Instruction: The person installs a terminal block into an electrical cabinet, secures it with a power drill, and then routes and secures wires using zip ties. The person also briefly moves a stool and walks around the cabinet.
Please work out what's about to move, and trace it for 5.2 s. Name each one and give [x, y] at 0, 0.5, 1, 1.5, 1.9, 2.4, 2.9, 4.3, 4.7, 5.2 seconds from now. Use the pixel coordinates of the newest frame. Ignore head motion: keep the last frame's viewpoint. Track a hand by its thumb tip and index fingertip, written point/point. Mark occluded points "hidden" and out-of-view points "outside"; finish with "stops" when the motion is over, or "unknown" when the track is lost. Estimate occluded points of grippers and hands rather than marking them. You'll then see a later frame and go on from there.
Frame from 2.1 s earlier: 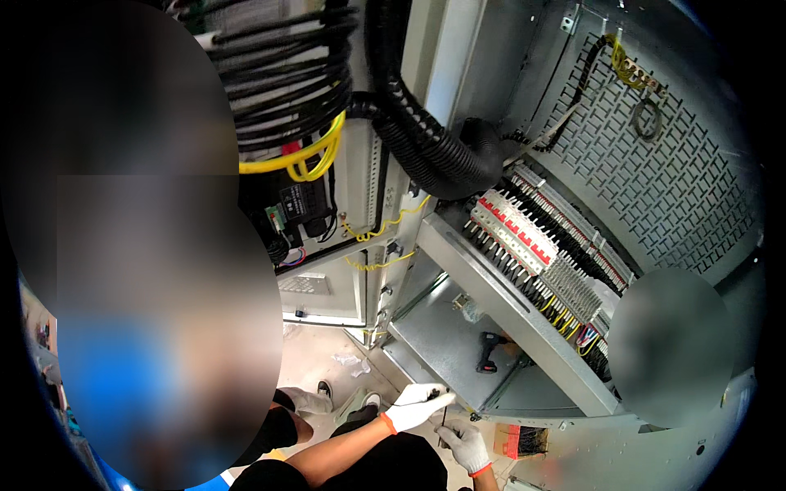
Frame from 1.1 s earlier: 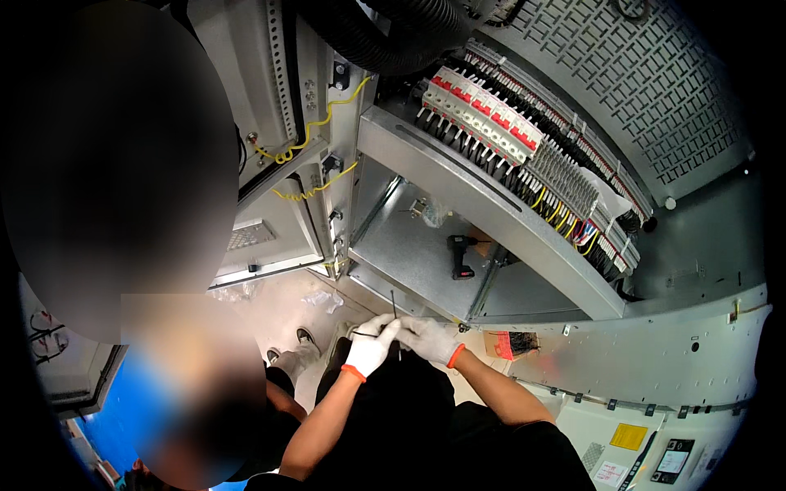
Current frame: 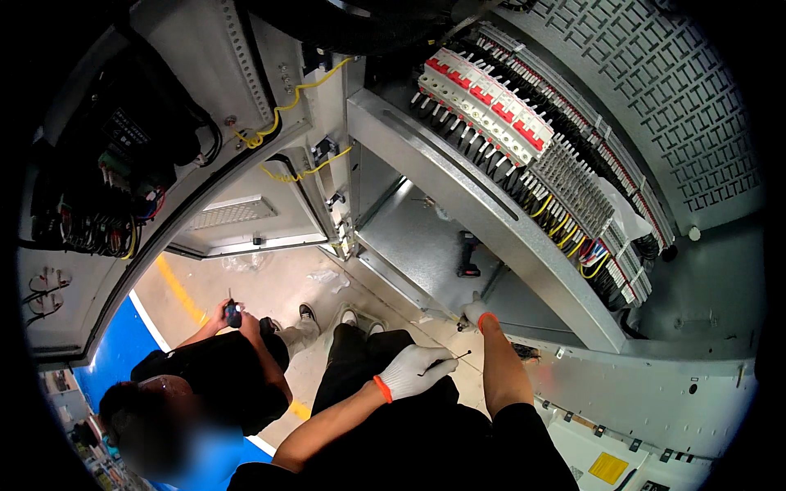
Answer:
bunch of black zip ties: [436, 365] [416, 365] [420, 369] [419, 360] [417, 366] [422, 369] [403, 353] [462, 222] [446, 189] [448, 173]
left hand: [453, 362]/[450, 363] [434, 365]/[431, 367] [434, 370]/[432, 372] [433, 366]/[432, 364] [431, 374]/[429, 372] [434, 372]/[443, 368] [416, 356]/[427, 343] [485, 230]/[479, 222] [469, 199]/[463, 194] [369, 398]/[340, 388]
right hand: [463, 310]/[474, 290] [462, 310]/[474, 291] [459, 313]/[468, 290] [523, 313]/[522, 296] [584, 271]/[583, 274] [579, 263]/[575, 274] [583, 265]/[580, 271] [487, 225]/[489, 212] [471, 190]/[468, 179] [490, 176]/[481, 169]

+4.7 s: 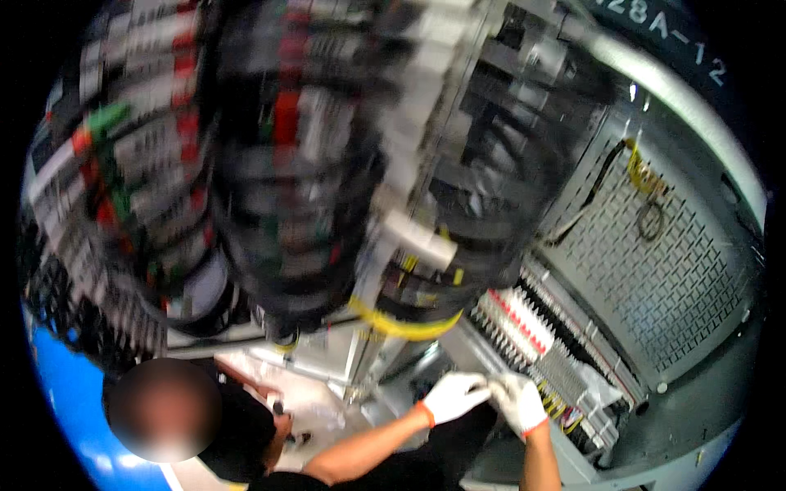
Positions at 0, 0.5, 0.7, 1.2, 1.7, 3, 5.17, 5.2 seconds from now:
bunch of black zip ties: [474, 388] [480, 380] [482, 376] [489, 366] [569, 264] hidden hidden hidden
black zip tie: hidden [485, 387] [479, 383] [539, 336] [594, 279] [614, 208] hidden hidden
flat grey cable: [567, 226] [567, 226] [567, 226] [567, 226] [567, 226] [611, 160] hidden hidden
left hand: [487, 395]/[484, 392] [438, 478]/[431, 469] [458, 479]/[445, 465] [512, 365]/[510, 341] [591, 262]/[591, 248] [621, 158]/[599, 158] [592, 232]/[585, 229] [588, 233]/[578, 229]
right hand: [491, 391]/[490, 384] [503, 383]/[498, 377] [501, 379]/[496, 374] [536, 362]/[530, 358] [597, 287]/[590, 285] [618, 228]/[613, 224] [633, 252]/[633, 247] [631, 247]/[631, 239]

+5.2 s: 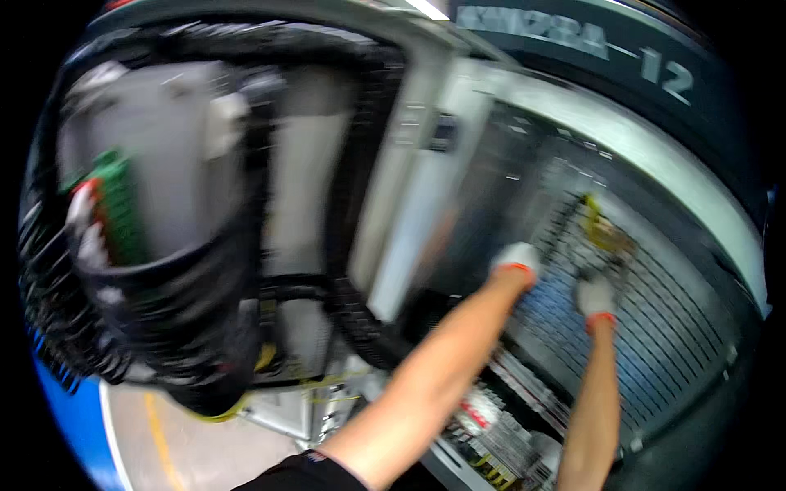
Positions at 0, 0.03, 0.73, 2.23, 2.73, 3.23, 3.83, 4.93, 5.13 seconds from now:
bunch of black zip ties: hidden hidden hidden [494, 211] [495, 224] [509, 240] stops
black zip tie: hidden hidden [544, 242] [525, 230] [533, 225] [536, 237] [540, 239] [543, 234] [560, 225]
flat grey cable: hidden hidden [522, 225] [519, 237] [521, 244] [525, 249] [533, 236] stops
left hand: [538, 270]/[530, 269] [533, 272]/[522, 270] [528, 223]/[516, 230] [511, 208]/[506, 212] [522, 214]/[521, 218] [519, 211]/[525, 220] [530, 227]/[530, 223] [532, 230]/[530, 224] [535, 232]/[534, 226]
right hand: [589, 283]/[590, 278] [585, 279]/[585, 270] [555, 255]/[552, 253] [535, 239]/[540, 242] [539, 236]/[543, 236] [543, 244]/[539, 249] [544, 240]/[541, 237] [542, 238]/[545, 239] [540, 237]/[548, 235]

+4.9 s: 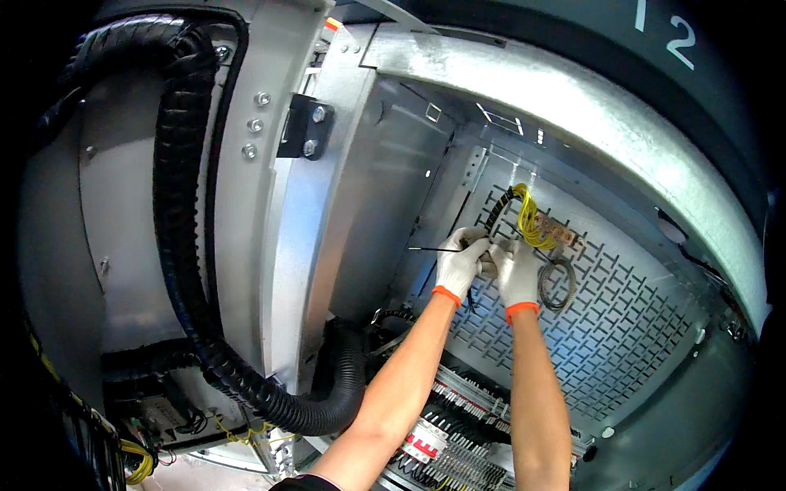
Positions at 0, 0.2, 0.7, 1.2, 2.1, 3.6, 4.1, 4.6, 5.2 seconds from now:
bunch of black zip ties: [457, 254] [459, 254] [461, 259] [458, 256] [459, 260] [478, 257] [480, 257] [477, 262] [471, 257]
black zip tie: [494, 242] [514, 232] [523, 243] [522, 246] [479, 244] [491, 237] [497, 239] hidden hidden
flat grey cable: [485, 242] [488, 242] [487, 240] [487, 236] [480, 244] [490, 223] stops
right hand: [493, 247]/[495, 247] [492, 246]/[501, 242] [491, 250]/[494, 234] [490, 241]/[498, 226] [485, 259]/[490, 244] [513, 206]/[514, 199] [522, 190]/[525, 183] [495, 243]/[501, 245] [482, 240]/[480, 250]

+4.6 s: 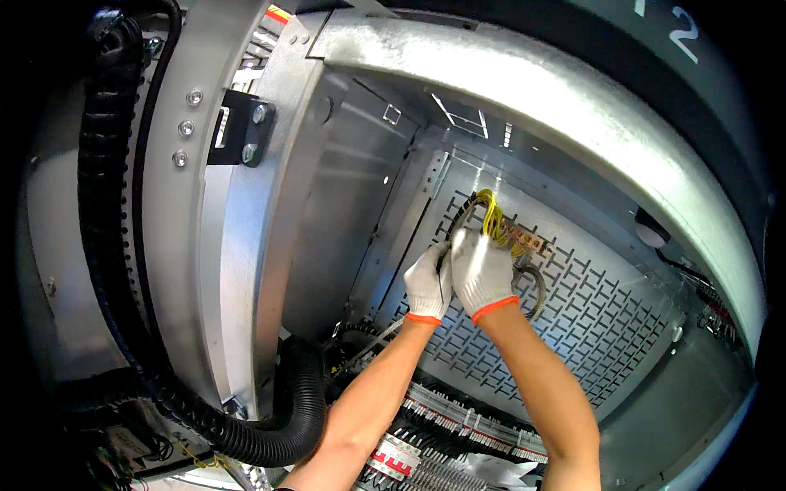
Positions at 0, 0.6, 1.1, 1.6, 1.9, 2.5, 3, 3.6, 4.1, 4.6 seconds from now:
bunch of black zip ties: [438, 270] [432, 266] [434, 266] [429, 262] [428, 260] [425, 435] [389, 461] [348, 485] [445, 389] [435, 241]
black zip tie: hidden hidden hidden hidden hidden hidden hidden [547, 395] [495, 312] hidden
flat grey cable: [452, 233] [449, 231] [453, 236] [455, 229] [453, 242] [443, 307] [443, 307] [443, 307] [443, 307] [460, 227]
left hand: [447, 253]/[443, 245] [441, 252]/[437, 242] [442, 255]/[437, 244] [438, 256]/[436, 249] [438, 252]/[433, 245] [461, 409]/[464, 398] outside/[436, 487] [400, 485]/[414, 488] [468, 332]/[475, 351] [462, 242]/[460, 244]
right hand: [457, 250]/[464, 252] [443, 247]/[442, 258] [448, 249]/[443, 249] [438, 243]/[438, 253] [450, 263]/[447, 264] [483, 378]/[482, 366] outside [585, 375]/[568, 376] [483, 387]/[480, 378] [502, 283]/[499, 261]

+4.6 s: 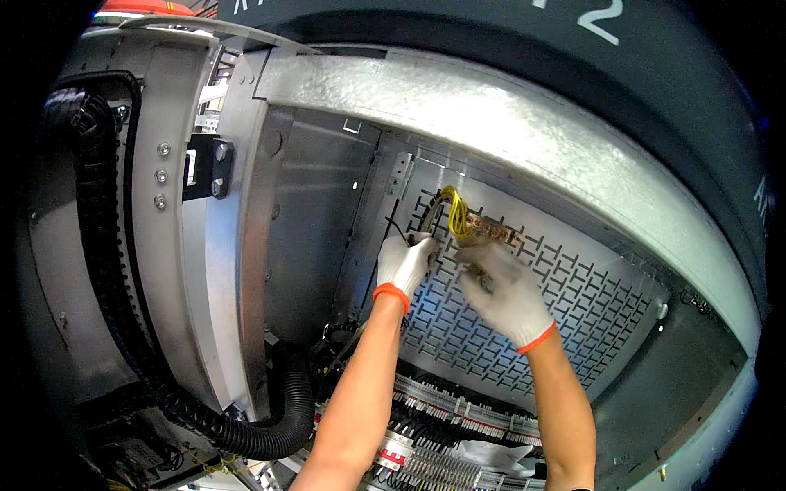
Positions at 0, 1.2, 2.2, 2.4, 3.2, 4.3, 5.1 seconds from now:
bunch of black zip ties: [408, 241] [426, 219] [418, 263] [421, 267] [431, 269] [414, 272] [430, 224]
black zip tie: hidden [476, 202] [467, 204] [468, 209] [475, 216] [446, 226] [458, 220]
flat grey cable: [424, 227] [436, 210] [431, 207] [432, 209] [440, 207] [431, 209] [433, 202]
left hand: [433, 240]/[432, 242] [447, 217]/[441, 222] [427, 214]/[434, 218] [432, 212]/[437, 220] [440, 205]/[444, 221] [437, 208]/[431, 228] [446, 216]/[439, 221]
right hand: [469, 277]/[465, 256] [496, 202]/[497, 194] [490, 208]/[489, 197] [488, 209]/[487, 201] [479, 206]/[473, 208] [456, 228]/[466, 234] [460, 228]/[463, 226]

